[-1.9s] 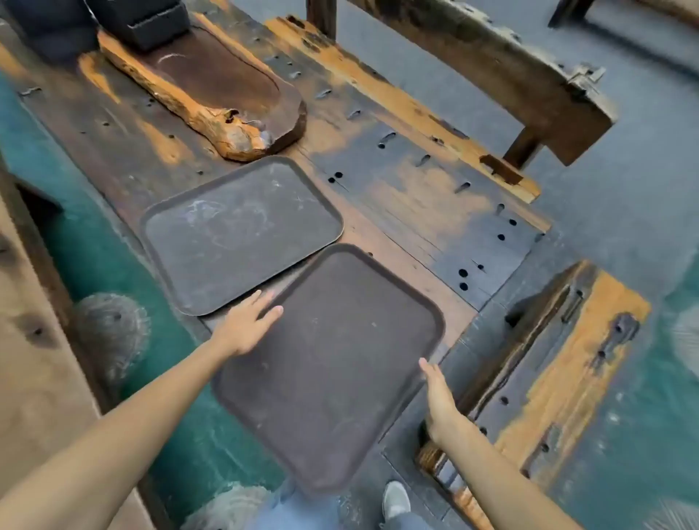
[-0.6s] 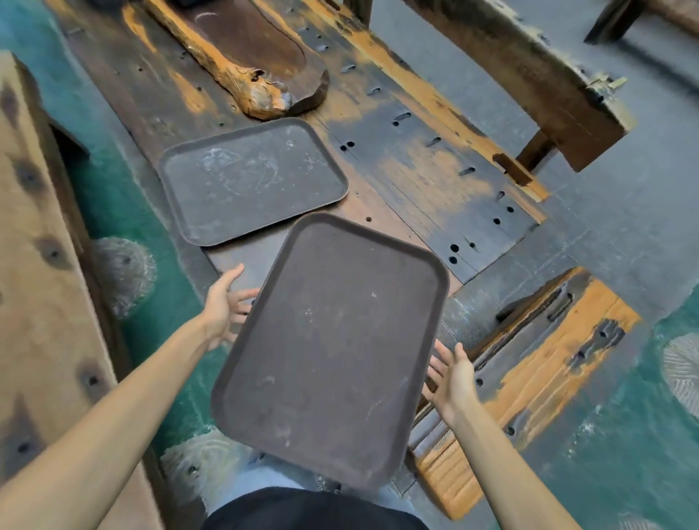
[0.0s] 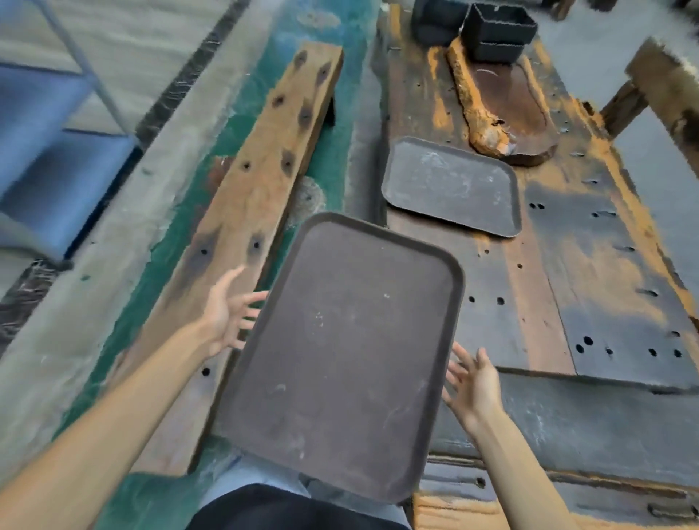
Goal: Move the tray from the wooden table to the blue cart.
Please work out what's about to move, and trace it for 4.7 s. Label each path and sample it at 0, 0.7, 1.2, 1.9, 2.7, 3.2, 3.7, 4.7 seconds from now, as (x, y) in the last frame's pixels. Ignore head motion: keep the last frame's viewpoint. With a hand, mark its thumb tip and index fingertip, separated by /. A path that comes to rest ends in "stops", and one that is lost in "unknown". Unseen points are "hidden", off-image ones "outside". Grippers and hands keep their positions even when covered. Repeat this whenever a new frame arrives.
dark brown plastic tray: (348, 350) outside outside outside outside outside outside outside
left hand: (244, 269)/(274, 299) outside outside outside outside outside outside outside
right hand: (477, 352)/(444, 345) (176, 372)/(145, 391) outside outside outside (15, 58)/(14, 80) outside outside

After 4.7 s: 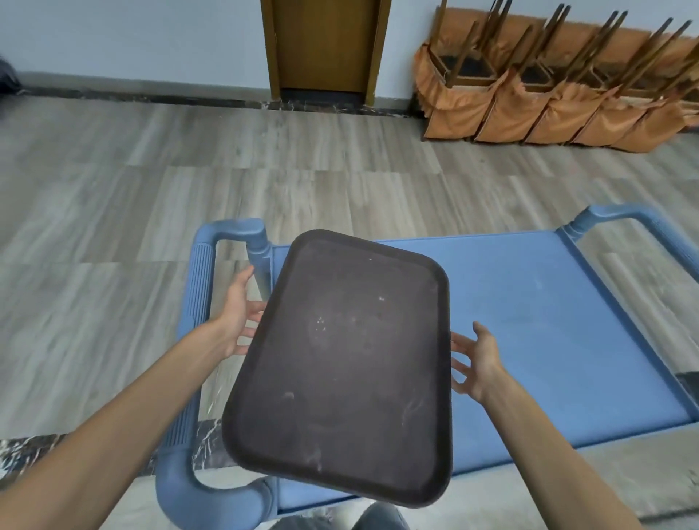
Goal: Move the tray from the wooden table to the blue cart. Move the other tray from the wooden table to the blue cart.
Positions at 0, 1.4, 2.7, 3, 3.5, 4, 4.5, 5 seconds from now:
left hand: (252, 267)/(278, 311) (350, 401)/(315, 360) outside unknown
right hand: (471, 327)/(439, 336) (398, 367)/(393, 326) outside outside unknown

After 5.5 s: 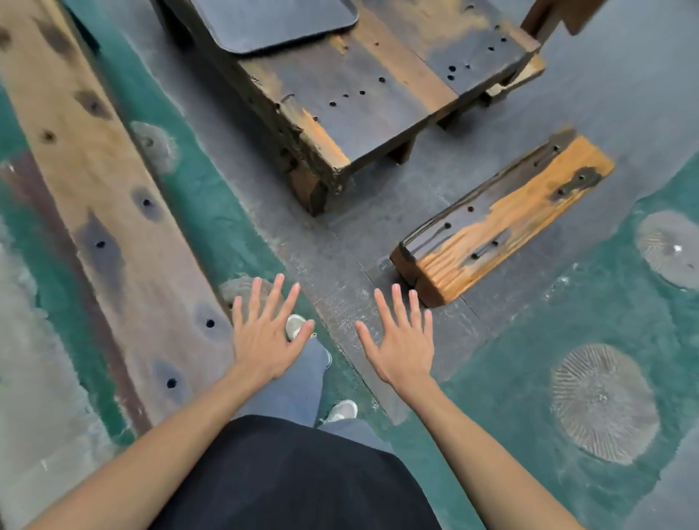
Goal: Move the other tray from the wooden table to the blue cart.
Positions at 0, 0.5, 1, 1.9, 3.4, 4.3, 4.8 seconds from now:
gray tray with white scuffs: (275, 20) (275, 20) (275, 20) (275, 20) (297, 37) (315, 196) (342, 321)
left hand: (309, 321)/(293, 287) (255, 198)/(235, 173) (219, 107)/(201, 86) outside outside (388, 89)/(362, 130) (460, 255)/(415, 278)
right hand: (360, 321)/(382, 290) (287, 191)/(301, 167) (255, 103)/(271, 87) (278, 1)/(300, 7) (338, 69)/(326, 77) (265, 290)/(286, 274) (239, 441)/(271, 407)

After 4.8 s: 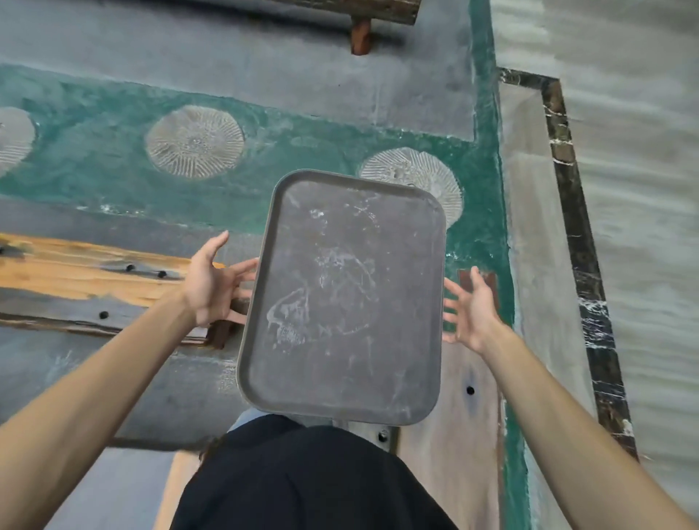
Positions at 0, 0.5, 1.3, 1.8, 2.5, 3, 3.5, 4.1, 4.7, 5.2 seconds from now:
gray tray with white scuffs: (344, 295) (432, 224) (617, 215) outside outside outside outside outside outside outside
left hand: (230, 236)/(270, 266) (357, 133)/(379, 176) (605, 116)/(598, 150) outside outside outside outside outside outside outside
right hand: (473, 267)/(436, 281) (556, 242)/(512, 246) outside/(684, 272) outside outside outside outside outside unknown

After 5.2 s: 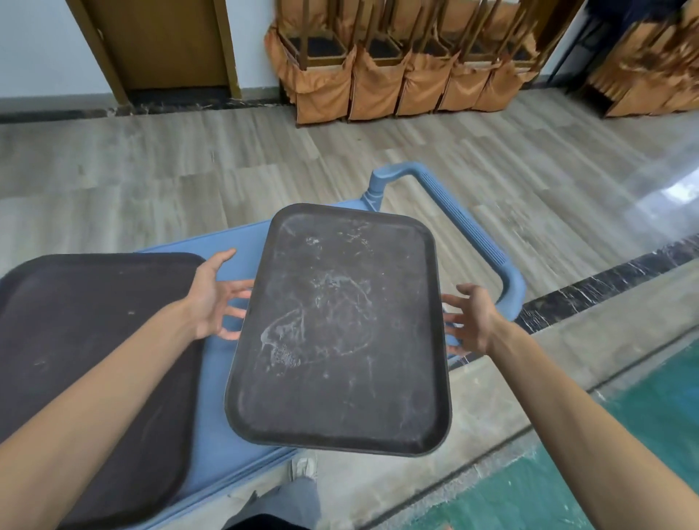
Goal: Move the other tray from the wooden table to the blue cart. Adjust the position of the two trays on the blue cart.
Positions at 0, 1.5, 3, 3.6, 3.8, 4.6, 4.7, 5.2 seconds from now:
dark brown plastic tray: (87, 366) (87, 366) (93, 392) (127, 382) (135, 380) (131, 375) (134, 372) (131, 379)
gray tray with white scuffs: (344, 322) (348, 287) stops
left hand: (238, 254)/(268, 290) (189, 284)/(234, 298) outside outside outside outside/(125, 503) outside/(129, 505) outside/(131, 514)
right hand: (457, 292)/(433, 300) (433, 282)/(406, 290) (221, 288)/(199, 298) (230, 268)/(202, 302) (234, 267)/(213, 299) (167, 526)/(150, 498) (189, 522)/(156, 501) (203, 515)/(154, 512)

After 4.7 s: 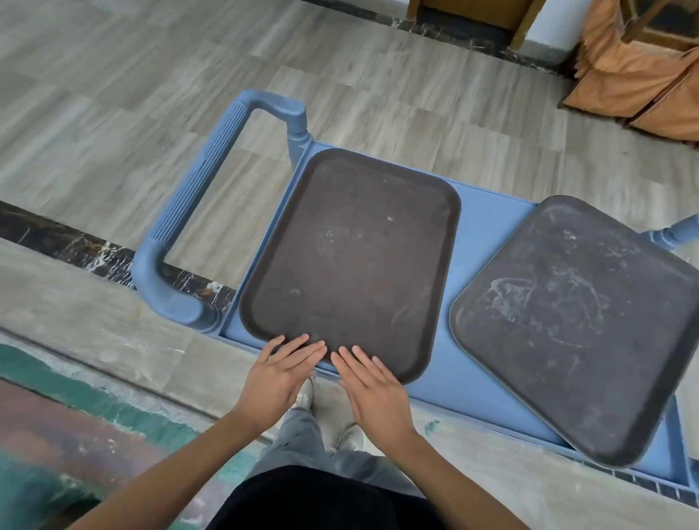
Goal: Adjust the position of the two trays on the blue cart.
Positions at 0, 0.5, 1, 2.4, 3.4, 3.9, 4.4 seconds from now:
dark brown plastic tray: (354, 259) (349, 262) (350, 259) (327, 254) stops
gray tray with white scuffs: (581, 323) (581, 323) (581, 323) (578, 317) (557, 312) (558, 313) (551, 318)
left hand: (307, 372)/(322, 351) (302, 375)/(321, 358) (310, 371)/(321, 357) (522, 214)/(514, 248) (496, 247)/(479, 265) (515, 442)/(510, 391) (509, 433)/(512, 407)
right hand: (346, 395)/(336, 363) (356, 398)/(334, 369) (343, 386)/(342, 361) outside/(685, 355) (669, 329)/(641, 318) (531, 447)/(530, 401) (532, 450)/(528, 421)

